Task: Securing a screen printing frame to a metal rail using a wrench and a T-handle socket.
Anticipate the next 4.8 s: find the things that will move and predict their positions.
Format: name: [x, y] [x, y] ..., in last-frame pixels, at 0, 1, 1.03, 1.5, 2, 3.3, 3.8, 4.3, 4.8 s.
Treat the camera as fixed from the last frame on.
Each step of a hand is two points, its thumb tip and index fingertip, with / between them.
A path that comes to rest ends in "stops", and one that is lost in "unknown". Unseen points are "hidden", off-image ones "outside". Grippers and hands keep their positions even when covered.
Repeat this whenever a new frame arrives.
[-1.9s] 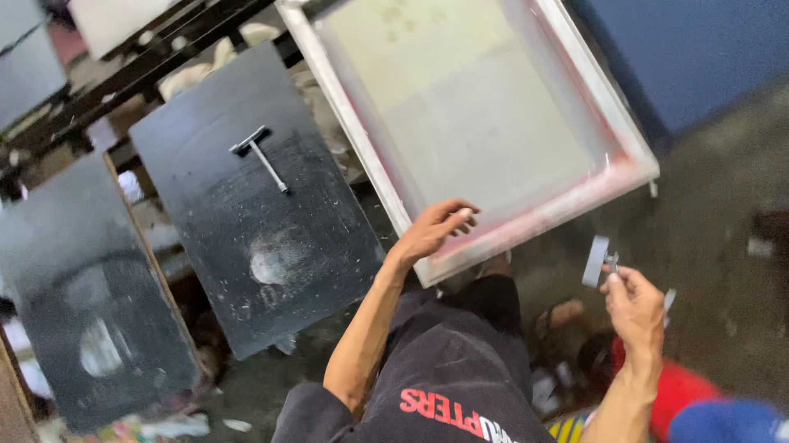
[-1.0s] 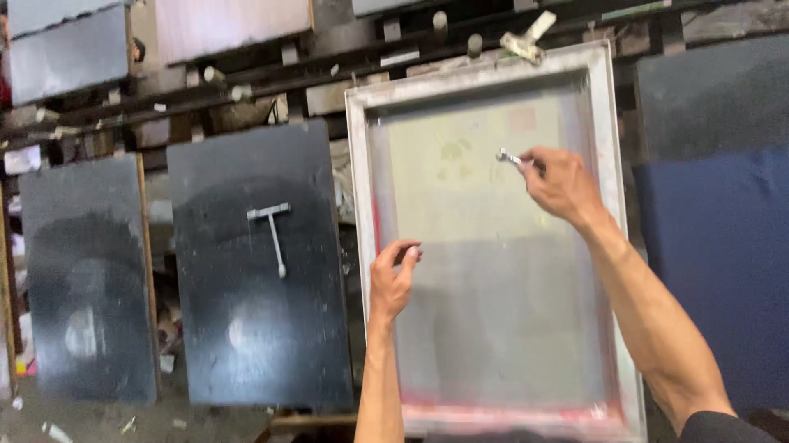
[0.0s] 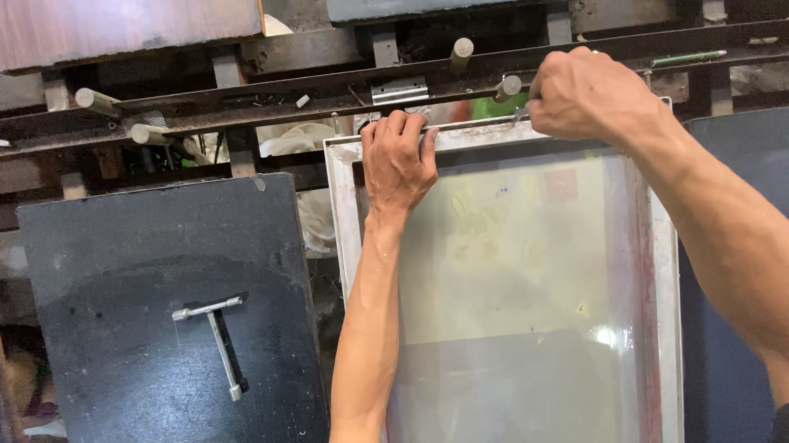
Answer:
right hand: [553, 101]/[547, 118] [530, 134]/[545, 153] [531, 131]/[544, 153] [545, 118]/[542, 119] [544, 110]/[531, 112] [540, 121]/[556, 116] [547, 104]/[538, 108] [541, 117]/[538, 113] [558, 99]/[553, 111]

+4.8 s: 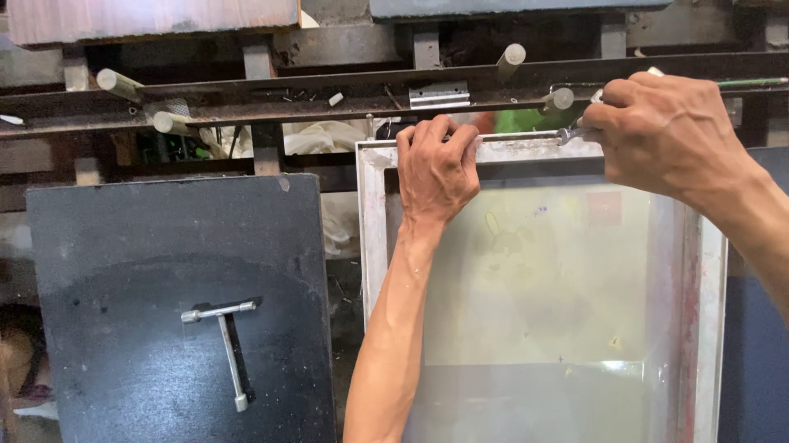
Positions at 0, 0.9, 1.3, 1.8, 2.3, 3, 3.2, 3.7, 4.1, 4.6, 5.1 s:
small silver open-end wrench: [574, 133] [576, 133] [571, 134] [575, 122] [583, 127] [574, 133] [576, 129] [584, 112] [579, 127] [576, 132] [591, 103]
right hand: [616, 121]/[609, 133] [598, 121]/[592, 128] [597, 136]/[588, 131] [614, 116]/[577, 120] [617, 109]/[603, 121] [610, 113]/[618, 137] [614, 123]/[589, 128] [608, 109]/[583, 106] [622, 112]/[609, 128] [612, 120]/[601, 131] [606, 102]/[581, 100]

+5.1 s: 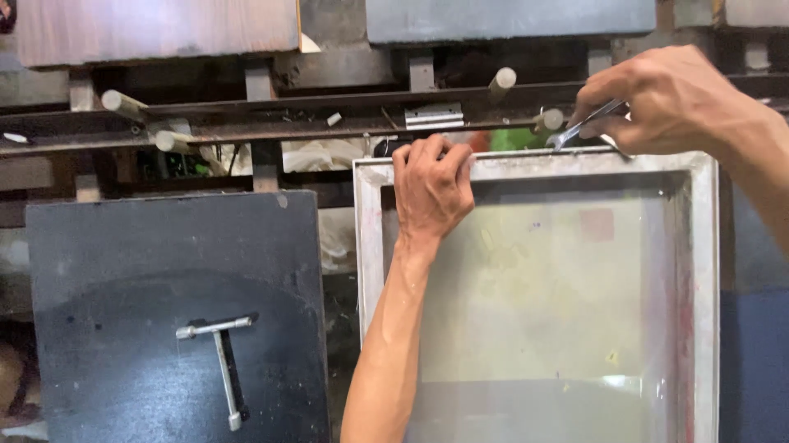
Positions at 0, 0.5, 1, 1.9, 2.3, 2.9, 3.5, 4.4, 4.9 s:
small silver open-end wrench: [582, 124] [563, 154] [573, 146] [574, 151] [577, 150] [570, 151] [578, 150] [572, 151] [560, 152]
right hand: [597, 123]/[572, 121] [599, 136]/[597, 156] [577, 149]/[573, 143] [601, 142]/[584, 155] [582, 151]/[580, 150] [587, 148]/[571, 150] [607, 144]/[585, 150] [580, 151]/[601, 152] [574, 152]/[563, 154]

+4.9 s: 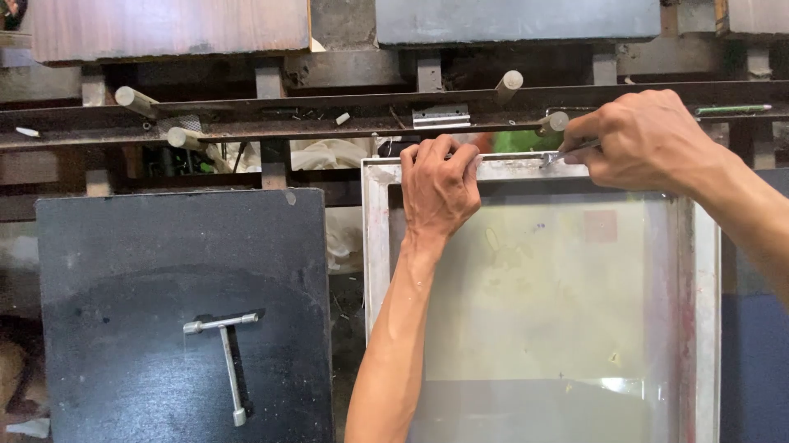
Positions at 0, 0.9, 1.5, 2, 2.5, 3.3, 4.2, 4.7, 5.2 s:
right hand: [579, 153]/[567, 155] [605, 137]/[586, 139] [585, 146]/[574, 147] [595, 139]/[576, 146] [605, 139]/[582, 145] [570, 129]/[560, 145] [592, 139]/[584, 144] [590, 151]/[576, 153] [607, 158]/[583, 153]

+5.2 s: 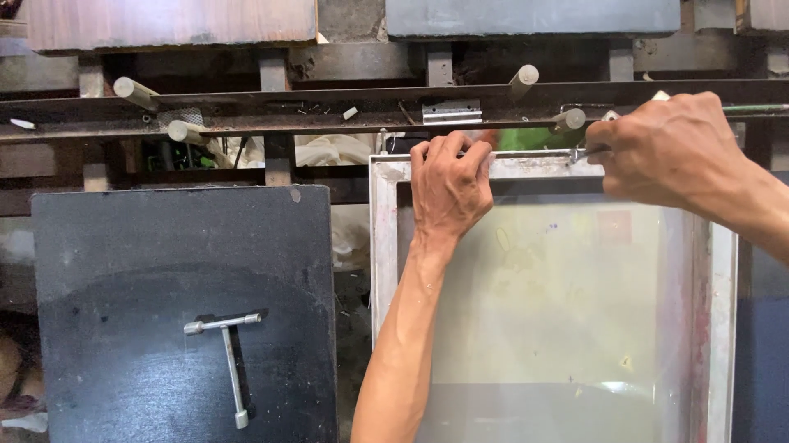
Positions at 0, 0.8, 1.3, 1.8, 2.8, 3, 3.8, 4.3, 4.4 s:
small silver open-end wrench: [586, 151] [582, 151] [583, 147] [574, 145] [579, 146] [584, 141] [608, 137] [619, 138] [614, 149]
right hand: [624, 157]/[598, 151] [605, 148]/[589, 150] [604, 143]/[592, 144] [595, 128]/[594, 150] [607, 135]/[572, 139] [605, 133]/[600, 144] [613, 143]/[615, 122] [631, 148]/[637, 160] [591, 165]/[636, 165]

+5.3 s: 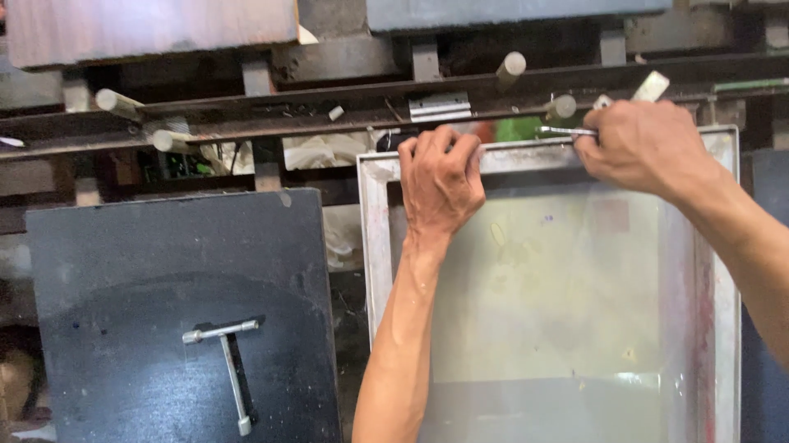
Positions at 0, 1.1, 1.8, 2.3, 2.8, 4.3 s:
small silver open-end wrench: [570, 132] [555, 127] [697, 155] [696, 123] [698, 123] [633, 119]
T-shaped metal bracket: [640, 96] [640, 96] [640, 96] [640, 96] [640, 96] [581, 129]
left hand: [476, 151]/[473, 155] [475, 151]/[472, 150] [491, 151]/[500, 141] [580, 144]/[586, 141] [556, 142]/[566, 141] [569, 152]/[579, 134]
right hand: [585, 134]/[597, 148] [562, 134]/[588, 149] [677, 153]/[672, 134] [698, 107]/[703, 108] [689, 112]/[695, 114] [611, 143]/[621, 127]

